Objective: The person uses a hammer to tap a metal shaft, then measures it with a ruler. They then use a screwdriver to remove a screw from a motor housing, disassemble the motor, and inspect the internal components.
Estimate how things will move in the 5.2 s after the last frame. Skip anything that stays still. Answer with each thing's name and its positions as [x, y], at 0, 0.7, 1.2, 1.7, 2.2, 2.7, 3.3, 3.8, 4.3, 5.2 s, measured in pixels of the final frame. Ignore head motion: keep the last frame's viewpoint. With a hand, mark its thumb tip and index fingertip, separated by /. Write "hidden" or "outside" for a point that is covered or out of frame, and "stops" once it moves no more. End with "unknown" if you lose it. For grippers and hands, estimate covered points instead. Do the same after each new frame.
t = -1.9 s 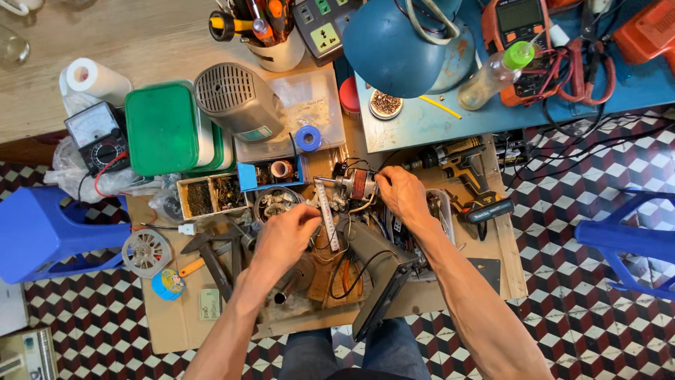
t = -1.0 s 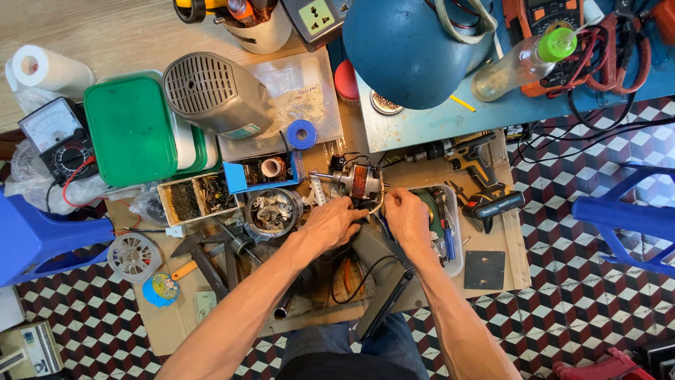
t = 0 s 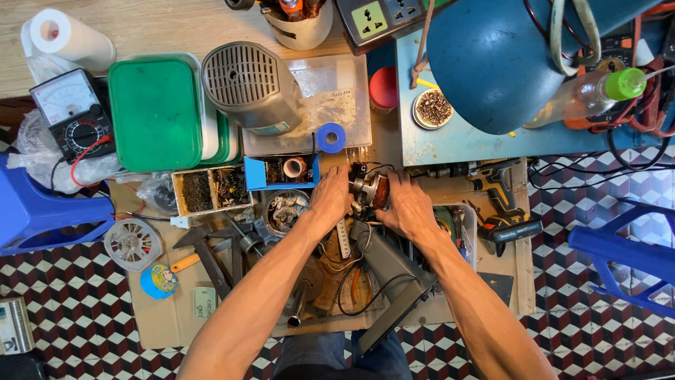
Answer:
electric fan motor with metal shaft: [374, 192] [381, 201] [368, 201] [361, 201] [421, 220] [421, 220] [419, 221] [421, 221] [417, 224] [410, 222]
grey plastic fan stand with cord: [392, 277] [386, 287] [374, 287] [383, 300] [410, 315] [403, 313] stops
left hand: [346, 197]/[345, 171] [368, 182]/[371, 186] [380, 209]/[371, 192] [370, 211]/[359, 186] [425, 235]/[412, 196] [427, 232]/[412, 199] [425, 235]/[408, 198] [427, 235]/[410, 199] [418, 240]/[410, 204] [408, 238]/[405, 204]
right hand: [380, 215]/[391, 170] [380, 223]/[397, 183] [371, 225]/[388, 185] [364, 235]/[384, 188] [409, 249]/[455, 211] [461, 260]/[475, 234] [453, 213]/[439, 199] [451, 261]/[454, 248] [417, 254]/[431, 203] [403, 250]/[420, 205]

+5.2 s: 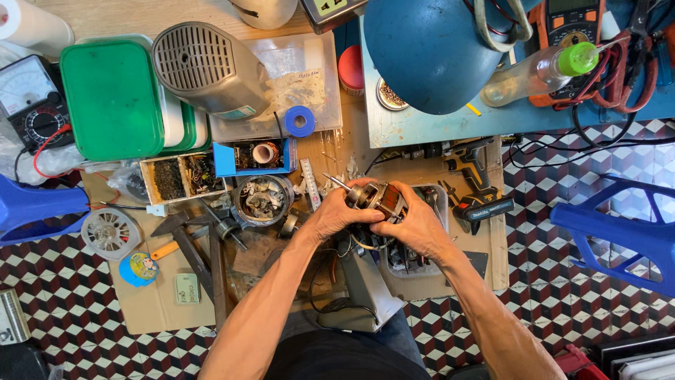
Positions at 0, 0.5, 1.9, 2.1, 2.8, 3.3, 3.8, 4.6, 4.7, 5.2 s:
electric fan motor with metal shaft: [382, 202] [385, 202] [374, 207] [374, 207] [375, 208] [376, 210] [367, 204] [352, 205] stops
left hand: [378, 218]/[377, 184] [379, 217]/[380, 185] [368, 222]/[372, 186] [368, 220]/[373, 185] [369, 223]/[374, 188] [368, 223]/[373, 190] [361, 212]/[366, 185] [344, 210]/[349, 188] [346, 211]/[351, 186] [350, 213]/[355, 186]
right hand: [374, 230]/[392, 185] [377, 232]/[395, 187] [405, 200]/[398, 202] [403, 199]/[398, 200] [404, 204]/[400, 204] [413, 206]/[410, 199] [458, 237]/[458, 228] [401, 260]/[420, 247] [401, 260]/[421, 246] [381, 283]/[379, 282]

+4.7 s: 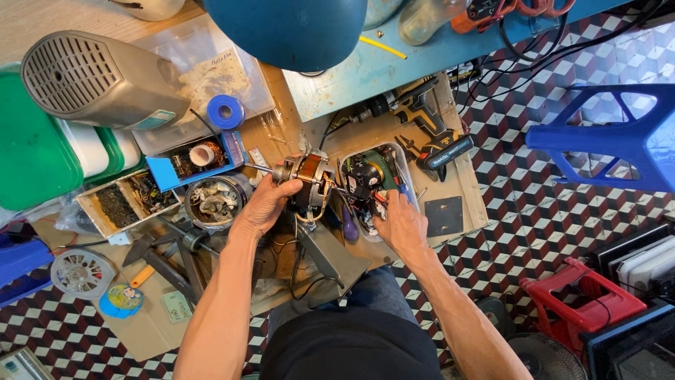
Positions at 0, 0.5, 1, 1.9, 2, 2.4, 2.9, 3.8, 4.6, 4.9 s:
electric fan motor with metal shaft: [308, 177] [309, 178] [307, 180] [331, 178] stops
purple-handled screwdriver: [349, 220] [349, 220] [346, 225] [420, 201] [418, 201] [409, 204] [409, 203] [409, 203] [406, 200] [400, 185]
left hand: [298, 184]/[302, 158] [301, 185]/[305, 156] [298, 184]/[303, 161] [323, 185]/[328, 157] [327, 183]/[332, 157] stops
right hand: [374, 219]/[390, 200] [358, 245]/[357, 245] [340, 236]/[346, 235] [443, 213]/[438, 207] [441, 211]/[435, 205] [432, 212]/[425, 206] [431, 211]/[425, 205] [431, 212]/[425, 206] [417, 207]/[410, 202] [400, 186]/[403, 184]

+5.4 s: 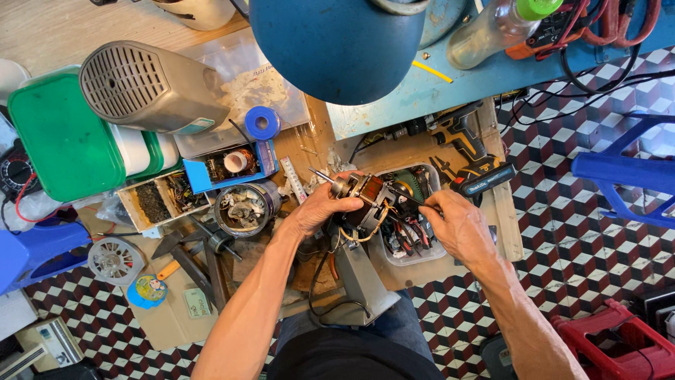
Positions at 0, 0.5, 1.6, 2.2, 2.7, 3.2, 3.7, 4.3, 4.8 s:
purple-handled screwdriver: [424, 206] [429, 212] hidden [431, 244] stops
left hand: [359, 205]/[363, 175] [359, 204]/[362, 174] [356, 206]/[360, 177] [351, 201]/[354, 172] [351, 201]/[356, 174] [328, 162]/[353, 170] [323, 158]/[343, 159] [321, 157]/[333, 158] [322, 155]/[327, 160]
right hand: [423, 208]/[430, 203] [425, 211]/[428, 211] [356, 219]/[373, 177] [353, 212]/[371, 174] [354, 220]/[370, 169] [357, 214]/[378, 172] [358, 212]/[382, 166] [356, 211]/[382, 163] [357, 215]/[378, 170]

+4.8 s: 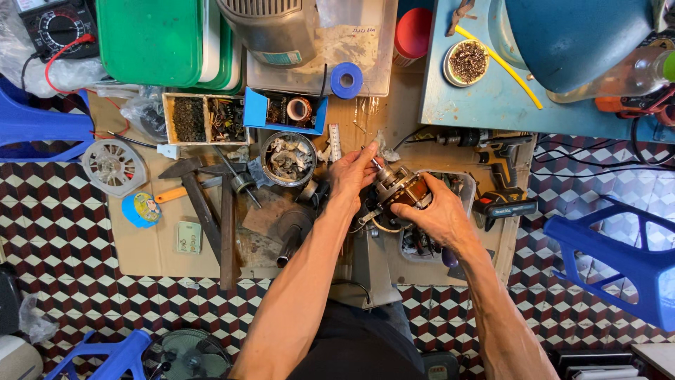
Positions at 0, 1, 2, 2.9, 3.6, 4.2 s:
electric fan motor with metal shaft: [402, 189] [396, 199] [393, 198] [396, 199] [397, 205] [392, 208]
left hand: [377, 143]/[375, 149] [377, 151]/[399, 173] [369, 152]/[372, 156] [385, 160]/[392, 168] [363, 221]/[358, 211] [384, 247]/[375, 238]
right hand: [395, 210]/[421, 175] [385, 217]/[411, 184] [386, 218]/[415, 181] [386, 220]/[416, 182] [406, 213]/[425, 189] [410, 197]/[419, 181]

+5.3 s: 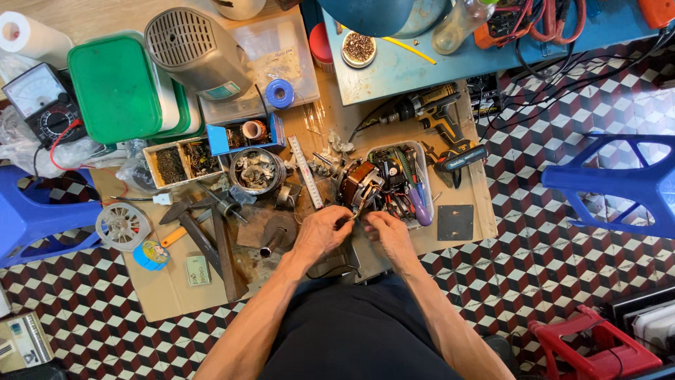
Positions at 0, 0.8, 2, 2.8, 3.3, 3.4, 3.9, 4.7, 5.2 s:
electric fan motor with metal shaft: [360, 184] [360, 184] [356, 175] [360, 173] stops
left hand: [351, 225]/[350, 216] [318, 175]/[318, 173] [331, 145]/[347, 154] [331, 144]/[351, 152] [331, 144]/[348, 155] [331, 145]/[349, 154] [333, 149]/[351, 152] [330, 142]/[344, 143] [331, 139]/[347, 142]
right hand: [368, 211]/[359, 213] [393, 195]/[399, 185] [341, 191]/[369, 174] [349, 192]/[378, 161] [348, 190]/[373, 160] [348, 191]/[372, 163] [357, 188]/[381, 158] [356, 184]/[380, 161] [350, 185]/[382, 162]

